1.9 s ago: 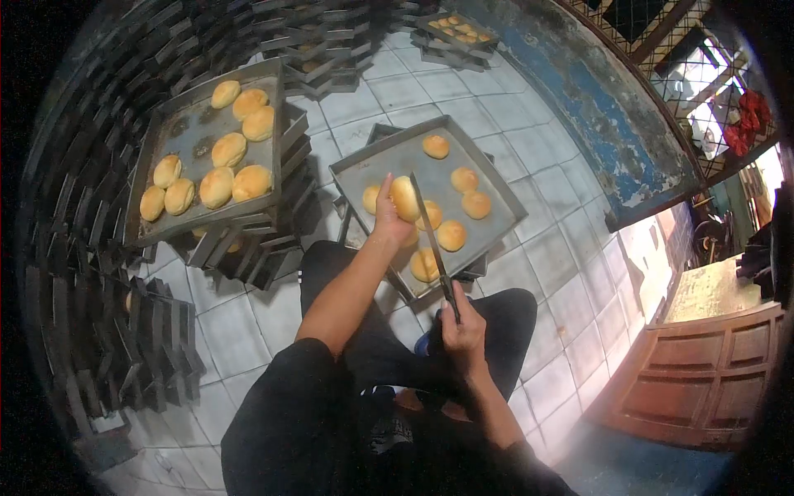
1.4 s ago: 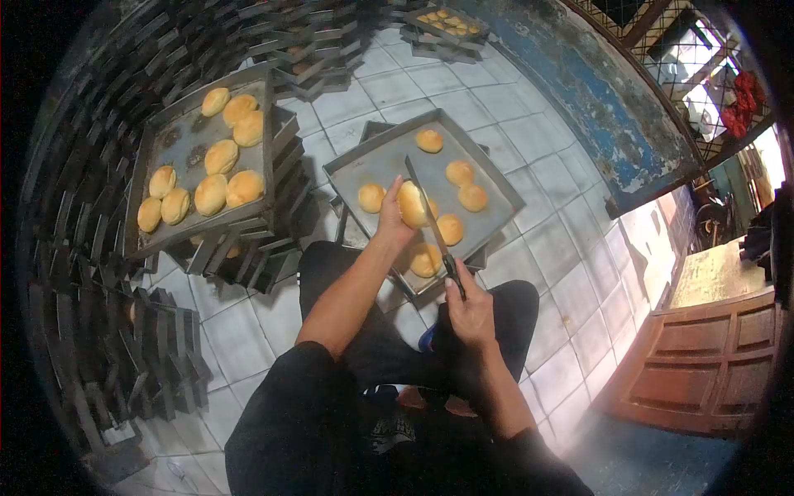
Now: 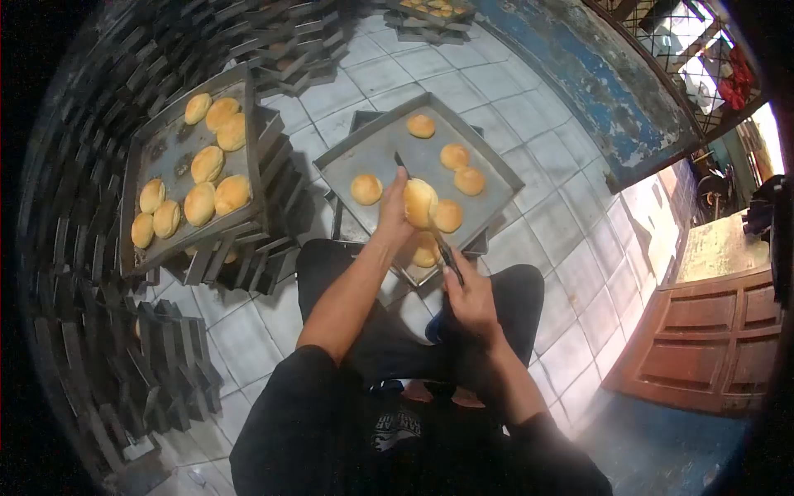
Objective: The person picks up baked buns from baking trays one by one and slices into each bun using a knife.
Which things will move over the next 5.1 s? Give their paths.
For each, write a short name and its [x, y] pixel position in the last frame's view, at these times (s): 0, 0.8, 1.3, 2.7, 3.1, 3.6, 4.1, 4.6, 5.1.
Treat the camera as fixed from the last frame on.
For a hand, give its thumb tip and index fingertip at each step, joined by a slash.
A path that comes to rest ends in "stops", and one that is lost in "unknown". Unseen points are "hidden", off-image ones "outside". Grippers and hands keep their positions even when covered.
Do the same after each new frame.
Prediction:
long knife with black handle: [433, 226] [436, 229] [479, 233] [543, 180] [543, 184] [456, 208] [421, 234] [428, 241] [431, 219]
round golden bun: [419, 202] [432, 203] [390, 176] stops
round golden bun: [469, 181] [469, 181] [469, 181] [481, 171] [474, 172] [402, 177] [390, 187] [397, 189] [410, 197]
left hand: [401, 168]/[414, 176] [406, 174]/[429, 184] [371, 153]/[385, 160] [484, 167]/[476, 171] [458, 168]/[465, 170] [380, 157]/[395, 159] [370, 162]/[392, 168] [378, 162]/[396, 168] [392, 165]/[409, 173]
right hand: [450, 272]/[453, 251] [447, 270]/[450, 249] [509, 284]/[503, 272] [544, 229]/[540, 216] [540, 233]/[538, 220] [465, 271]/[469, 250] [441, 295]/[447, 270] [447, 300]/[452, 276] [449, 275]/[452, 252]

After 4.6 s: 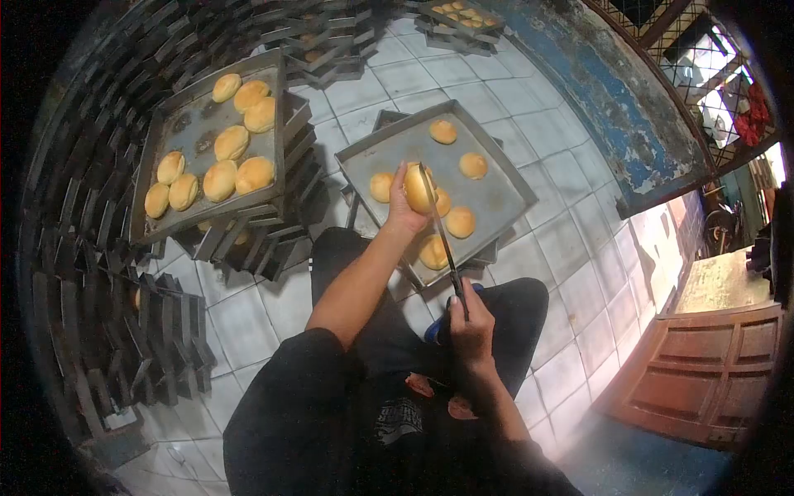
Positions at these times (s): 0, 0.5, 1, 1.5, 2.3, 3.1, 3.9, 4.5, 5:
long knife with black handle: [444, 242] [449, 221] [451, 224] [448, 226] [455, 223] [458, 249] [457, 237] [512, 254] [553, 206]
round golden bun: [418, 188] [430, 198] [432, 202] [432, 204] [443, 211] [444, 206] [451, 206] [429, 190] [503, 198]
left hand: [402, 161]/[419, 169] [416, 165]/[431, 175] [416, 164]/[436, 179] [416, 170]/[432, 178] [427, 183]/[446, 191] [426, 187]/[446, 191] [429, 181]/[449, 189] [410, 175]/[431, 177] [466, 155]/[456, 159]
right hand: [457, 300]/[464, 278] [461, 276]/[466, 254] [462, 280]/[467, 260] [461, 279]/[467, 256] [463, 265]/[467, 244] [463, 289]/[470, 270] [463, 281]/[466, 263] [536, 307]/[528, 306] [550, 254]/[543, 245]

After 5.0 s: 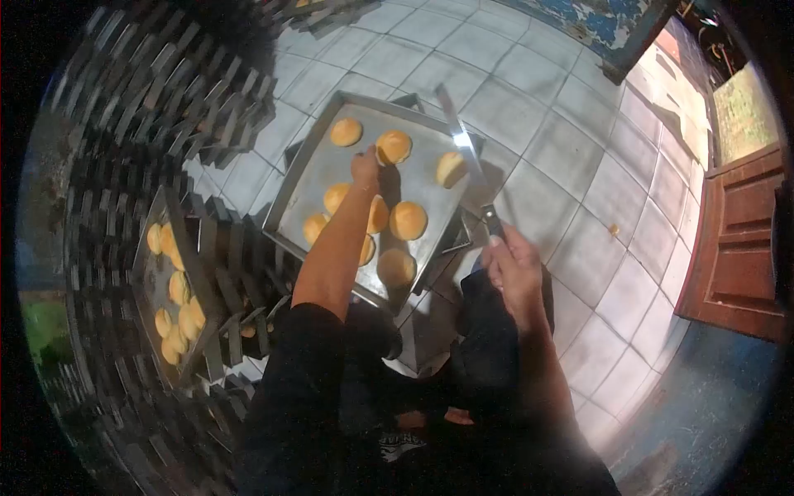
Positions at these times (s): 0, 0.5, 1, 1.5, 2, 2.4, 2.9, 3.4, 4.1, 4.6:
long knife with black handle: [471, 164] [469, 160] [368, 239] [330, 295] [337, 296] [337, 295] [337, 275] [334, 268] [369, 290] [376, 286]
round golden bun: [393, 146] [411, 134] [318, 207] [308, 236] [319, 238] [325, 236] [350, 240] [359, 237] [348, 237] [353, 234]
left hand: [373, 145]/[371, 152] [421, 129]/[402, 123] [285, 200]/[307, 190] [276, 225]/[297, 220] [282, 224]/[302, 219] [288, 222]/[305, 219] [303, 224]/[330, 220] [312, 224]/[335, 219] [303, 220]/[320, 221] [300, 222]/[329, 219]
right hand: [495, 237]/[487, 222] [490, 238]/[484, 218] [416, 311]/[418, 284] [374, 353]/[370, 327] [382, 354]/[377, 328] [373, 350]/[374, 322] [375, 329]/[376, 300] [368, 320]/[369, 292] [408, 344]/[405, 319] [410, 337]/[410, 310]

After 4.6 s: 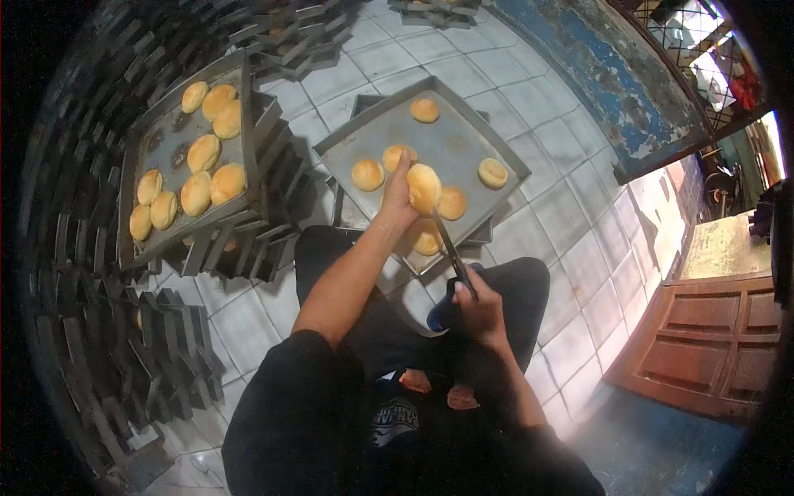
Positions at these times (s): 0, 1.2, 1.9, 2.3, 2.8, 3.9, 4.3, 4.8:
long knife with black handle: [445, 233] [517, 184] [507, 179] [446, 204] [433, 229] [433, 230] [431, 220] [439, 231]
round golden bun: [423, 188] [465, 169] stops
round golden bun: [424, 110] [424, 110] [447, 129] [401, 168] [397, 172] [403, 172] [406, 175] [415, 184]
left hand: [402, 152]/[422, 164] [413, 107]/[413, 114] [450, 115]/[447, 116] [379, 146]/[406, 149] [371, 147]/[395, 154] [376, 148]/[398, 155] [380, 147]/[400, 152] [393, 153]/[411, 159]
right hand: [459, 286]/[464, 264] [525, 242]/[514, 242] [514, 242]/[508, 231] [463, 266]/[464, 242] [451, 296]/[456, 271] [451, 292]/[456, 270] [451, 278]/[453, 254] [454, 285]/[458, 263]

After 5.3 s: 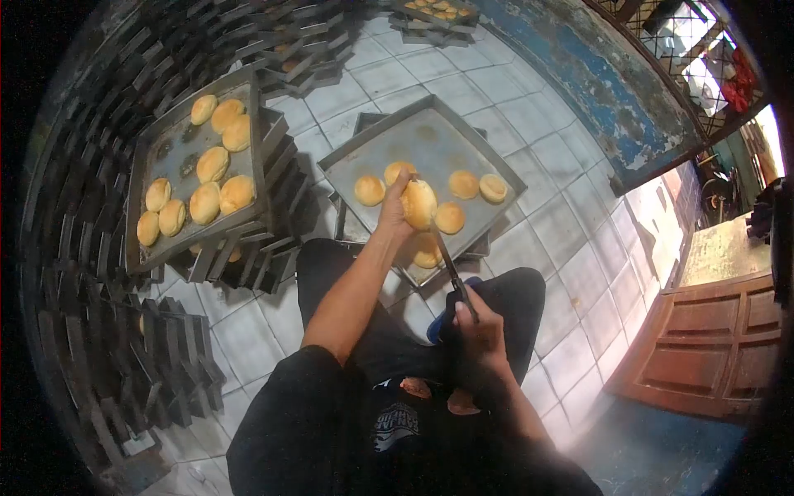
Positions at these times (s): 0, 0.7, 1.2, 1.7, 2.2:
long knife with black handle: [445, 254] [440, 216] [438, 216] [497, 257] [520, 247]
round golden bun: [419, 205] [436, 209] [433, 199] [428, 154] [428, 154]
left hand: [403, 171]/[415, 175] [411, 182]/[437, 188] [408, 184]/[434, 186] [395, 148]/[403, 170] [390, 220]/[378, 222]
right hand: [461, 302]/[462, 282] [452, 262]/[457, 245] [446, 256]/[450, 240] [505, 322]/[507, 308] [518, 310]/[516, 295]

